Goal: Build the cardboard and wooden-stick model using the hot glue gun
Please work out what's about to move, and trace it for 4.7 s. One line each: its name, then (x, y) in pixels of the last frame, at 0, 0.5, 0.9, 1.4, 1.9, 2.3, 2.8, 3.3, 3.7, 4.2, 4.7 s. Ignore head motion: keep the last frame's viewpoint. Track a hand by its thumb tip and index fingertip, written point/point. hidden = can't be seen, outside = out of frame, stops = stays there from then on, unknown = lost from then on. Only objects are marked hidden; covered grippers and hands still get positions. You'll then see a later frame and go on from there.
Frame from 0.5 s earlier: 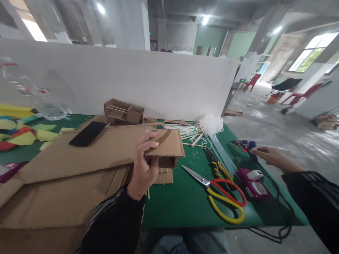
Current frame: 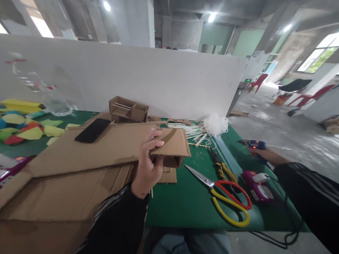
blue hot glue gun: (238, 158) (215, 172) (191, 187) (187, 187) (187, 186) (188, 186) (189, 186) (188, 184) (187, 186) (187, 186) (190, 185)
left hand: (162, 150)/(162, 145) (161, 151)/(162, 145) (160, 151)/(161, 145) (160, 151)/(161, 145) (160, 151)/(160, 145) (160, 151)/(160, 145) (159, 151)/(160, 145) (159, 150)/(159, 145) (159, 151)/(159, 145) (160, 151)/(159, 145) (160, 149)/(162, 136)

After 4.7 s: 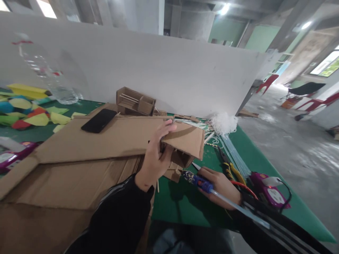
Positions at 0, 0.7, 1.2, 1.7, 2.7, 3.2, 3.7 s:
cardboard and wooden-stick model: (181, 150) (180, 150) (179, 150) (179, 150) (179, 148) (177, 159) (181, 179)
blue hot glue gun: (200, 182) (202, 166) (201, 167) (203, 166) (209, 170) (227, 170) (232, 181)
left hand: (171, 143)/(175, 130) (172, 141)/(177, 127) (173, 140)/(175, 126) (172, 141)/(174, 126) (166, 138)/(177, 132) (173, 129)/(174, 125) (174, 146)/(173, 145)
right hand: (199, 184)/(199, 183) (195, 173)/(198, 178) (194, 175)/(198, 180) (195, 174)/(199, 180) (200, 176)/(203, 184) (215, 175)/(220, 185) (219, 188)/(225, 197)

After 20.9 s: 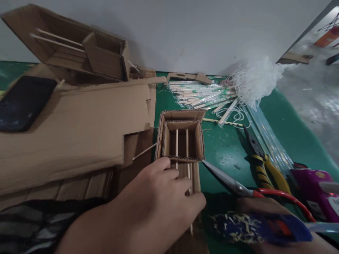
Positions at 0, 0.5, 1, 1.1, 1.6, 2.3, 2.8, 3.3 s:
cardboard and wooden-stick model: (181, 166) (181, 169) (180, 170) (180, 169) (180, 168) (190, 192) (186, 184) (221, 209)
blue hot glue gun: (262, 229) (323, 168) outside outside (331, 124) (333, 126) stops
left hand: (184, 206)/(186, 208) (183, 204)/(185, 207) (177, 204)/(185, 205) (175, 204)/(185, 205) (177, 202)/(186, 204) (191, 176)/(191, 177) (186, 130)/(176, 114) (210, 157)/(206, 77)

